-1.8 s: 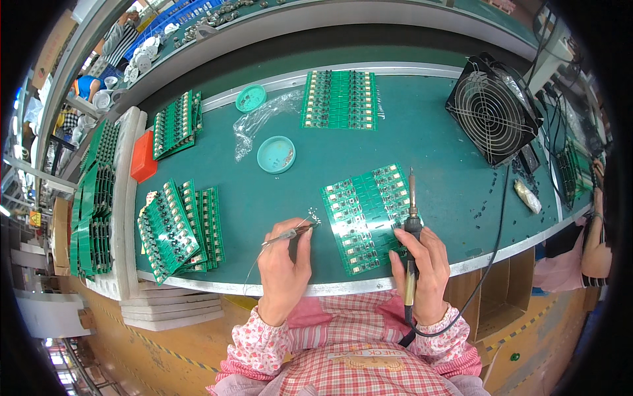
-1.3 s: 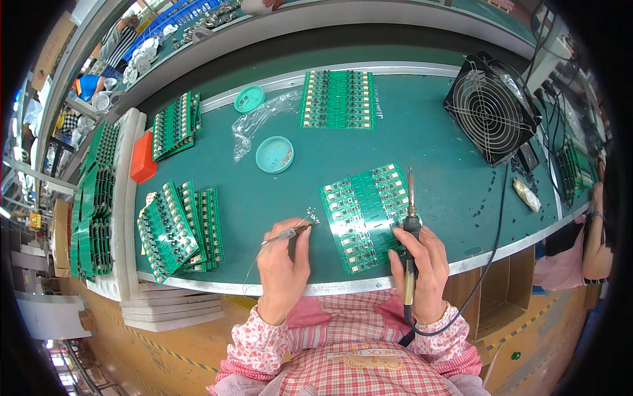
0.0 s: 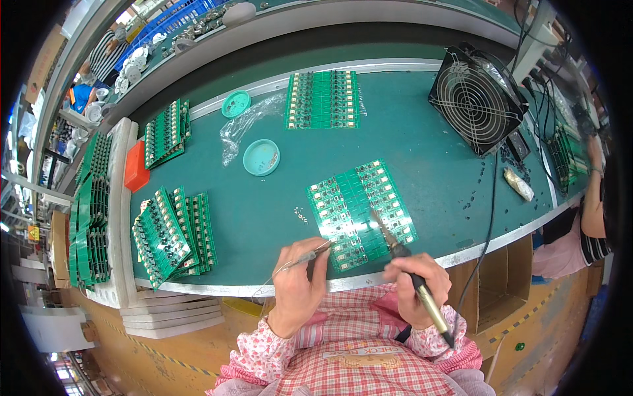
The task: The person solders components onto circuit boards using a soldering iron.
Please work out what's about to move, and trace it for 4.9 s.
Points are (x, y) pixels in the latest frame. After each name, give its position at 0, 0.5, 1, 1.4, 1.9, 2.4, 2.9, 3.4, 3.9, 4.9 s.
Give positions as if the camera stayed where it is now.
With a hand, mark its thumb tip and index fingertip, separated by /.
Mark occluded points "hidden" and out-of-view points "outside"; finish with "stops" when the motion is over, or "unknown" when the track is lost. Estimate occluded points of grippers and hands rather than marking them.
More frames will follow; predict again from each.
soldering iron: (407, 262) (393, 284) (396, 278) (395, 271) (388, 276) (388, 276) (401, 272) (408, 269) stops
metal tweezers: (308, 256) (308, 257) (310, 257) (310, 256) (312, 256) (312, 256) (312, 255) (277, 239) (279, 231) (284, 251)
solder wire: (276, 272) (276, 272) (275, 272) (275, 273) (276, 273) (276, 273) (276, 272) (247, 259) (250, 254) (254, 268)
left hand: (323, 253)/(323, 243) (322, 254)/(321, 244) (323, 253)/(322, 243) (323, 253)/(324, 244) (324, 253)/(324, 244) (325, 253)/(325, 244) (325, 252)/(325, 243) (297, 239)/(294, 230) (295, 232)/(293, 224) (303, 246)/(302, 239)
right hand: (392, 272)/(396, 259) (384, 295)/(383, 284) (388, 285)/(387, 277) (387, 272)/(385, 269) (377, 281)/(376, 275) (376, 284)/(374, 279) (392, 277)/(388, 273) (404, 273)/(396, 271) stops

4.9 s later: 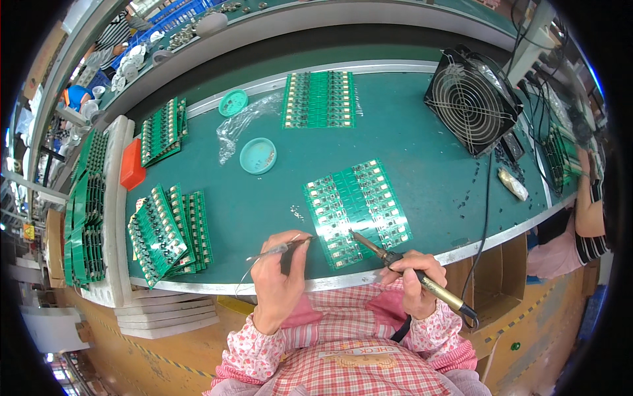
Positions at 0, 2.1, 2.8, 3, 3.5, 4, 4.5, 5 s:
soldering iron: (404, 266) (393, 286) (390, 280) (390, 279) (386, 283) (394, 280) (399, 259) (361, 267)
metal tweezers: (281, 248) (310, 262) (311, 263) (311, 263) (312, 262) (314, 263) (312, 260) (293, 242)
solder wire: (251, 265) (278, 272) (278, 272) (278, 273) (279, 272) (279, 274) (278, 272) (288, 295)
left hand: (300, 244)/(300, 237) (323, 261)/(324, 251) unknown
right hand: (401, 271)/(394, 267) (388, 295)/(382, 289) (383, 283)/(378, 279) (383, 284)/(379, 279) (377, 289)/(374, 284) (381, 287)/(378, 280) (388, 269)/(384, 260) (347, 288)/(344, 275)

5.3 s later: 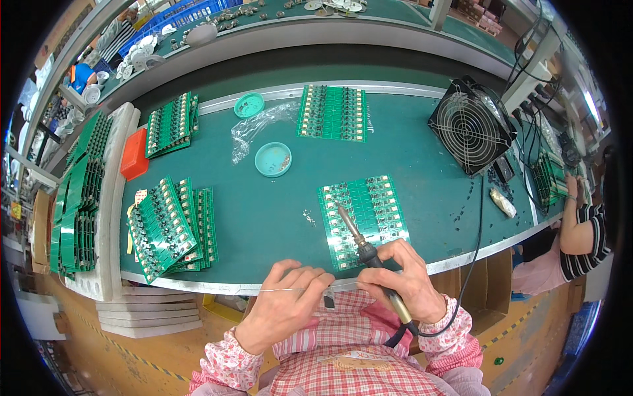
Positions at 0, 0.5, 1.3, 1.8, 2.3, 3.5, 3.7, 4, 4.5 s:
soldering iron: (375, 265) (408, 240) (410, 242) (410, 242) (406, 247) (410, 262) (411, 278) (407, 293) (402, 293)
metal tweezers: (290, 234) (273, 215) (273, 224) (273, 224) (281, 241) (315, 265) stops
solder wire: (282, 290) (245, 235) (245, 241) (246, 242) (255, 253) (285, 272) stops
left hand: (316, 295)/(329, 277) (290, 220)/(287, 213) (291, 228)/(289, 221) (292, 229)/(289, 222) (301, 244)/(301, 237) (326, 263)/(329, 253) stops
right hand: (361, 285)/(361, 277) (390, 252)/(393, 242) (392, 254)/(395, 243) (391, 254)/(395, 244) (386, 262)/(393, 245) (395, 269)/(402, 256) (397, 282)/(402, 271) (395, 299)/(400, 289) (390, 295)/(394, 287)

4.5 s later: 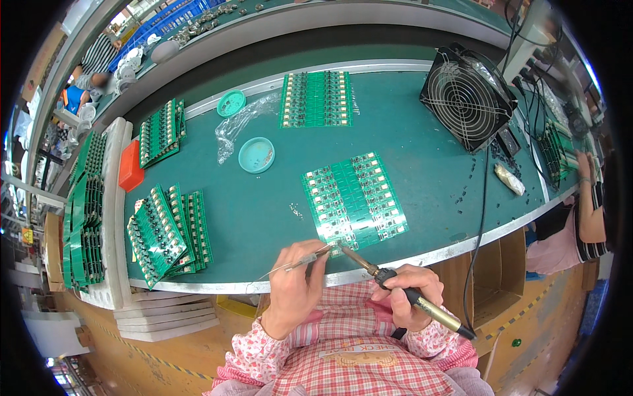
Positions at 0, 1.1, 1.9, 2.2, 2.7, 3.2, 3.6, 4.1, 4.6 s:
soldering iron: (398, 286) (383, 282) (387, 234) (386, 223) (392, 229) (392, 230) (392, 231) (409, 267) (405, 270)
metal tweezers: (310, 257) (311, 258) (309, 259) (265, 231) (270, 223) (272, 225) (274, 225) (304, 256) (307, 256)
solder wire: (276, 268) (277, 268) (278, 268) (245, 246) (247, 242) (248, 243) (250, 243) (275, 263) (278, 264)
left hand: (321, 257)/(321, 248) (323, 257)/(323, 247) (321, 257)/(321, 247) (284, 230)/(281, 224) (289, 222)/(286, 218) (290, 226)/(287, 221) (290, 227)/(288, 221) (316, 257)/(320, 248) (319, 255)/(321, 246)
right hand: (385, 289)/(389, 280) (370, 286)/(370, 280) (370, 255)/(373, 229) (372, 243)/(373, 215) (378, 246)/(379, 224) unknown

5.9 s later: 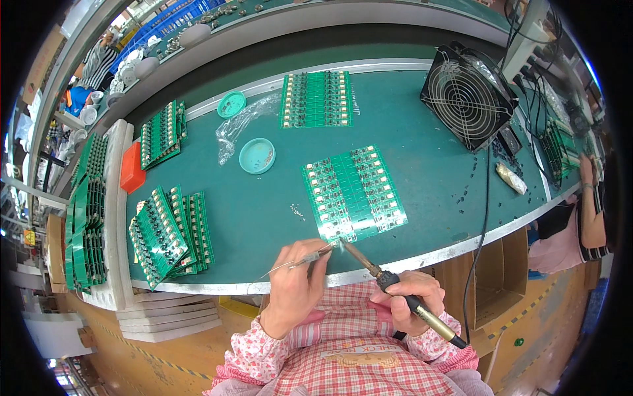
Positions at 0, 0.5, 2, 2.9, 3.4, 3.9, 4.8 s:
soldering iron: (398, 289) (386, 285) (411, 218) (453, 196) (375, 165) (416, 221) (402, 210)
metal tweezers: hidden hidden (305, 256) (263, 259) (262, 254) (274, 225) (272, 233)
solder wire: hidden hidden (279, 264) (248, 273) (239, 272) (248, 244) (247, 248)
green circuit board panel: (354, 195) (354, 195) (353, 195) (364, 204) (394, 228) (381, 237) (368, 232)
right hand: (383, 299)/(391, 287) (377, 287)/(379, 280) (391, 234)/(404, 203) (432, 213)/(452, 183) (366, 190)/(354, 163) (389, 252)/(402, 216) (385, 242)/(390, 206)

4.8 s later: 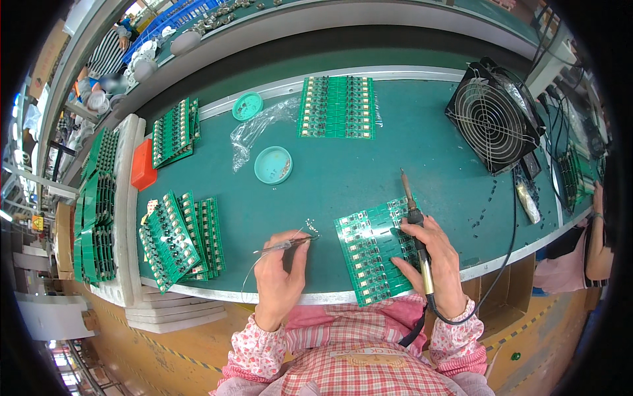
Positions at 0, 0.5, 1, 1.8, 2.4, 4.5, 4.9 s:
soldering iron: (417, 231) (418, 230) (418, 231) (427, 237) (415, 258) (395, 263) (420, 260)
metal tweezers: (285, 245) (287, 244) (291, 245) (319, 235) (322, 236) stops
solder wire: (259, 258) (259, 259) (262, 260) (284, 252) (286, 252) stops
left hand: (303, 247)/(302, 239) (306, 247)/(304, 238) (308, 246)/(307, 239) (332, 239)/(331, 230) stops
right hand: (397, 260)/(406, 226) (397, 260)/(406, 227) (398, 259)/(406, 227) (402, 263)/(412, 232) (401, 266)/(404, 250) (383, 270)/(385, 260) (405, 267)/(409, 256)

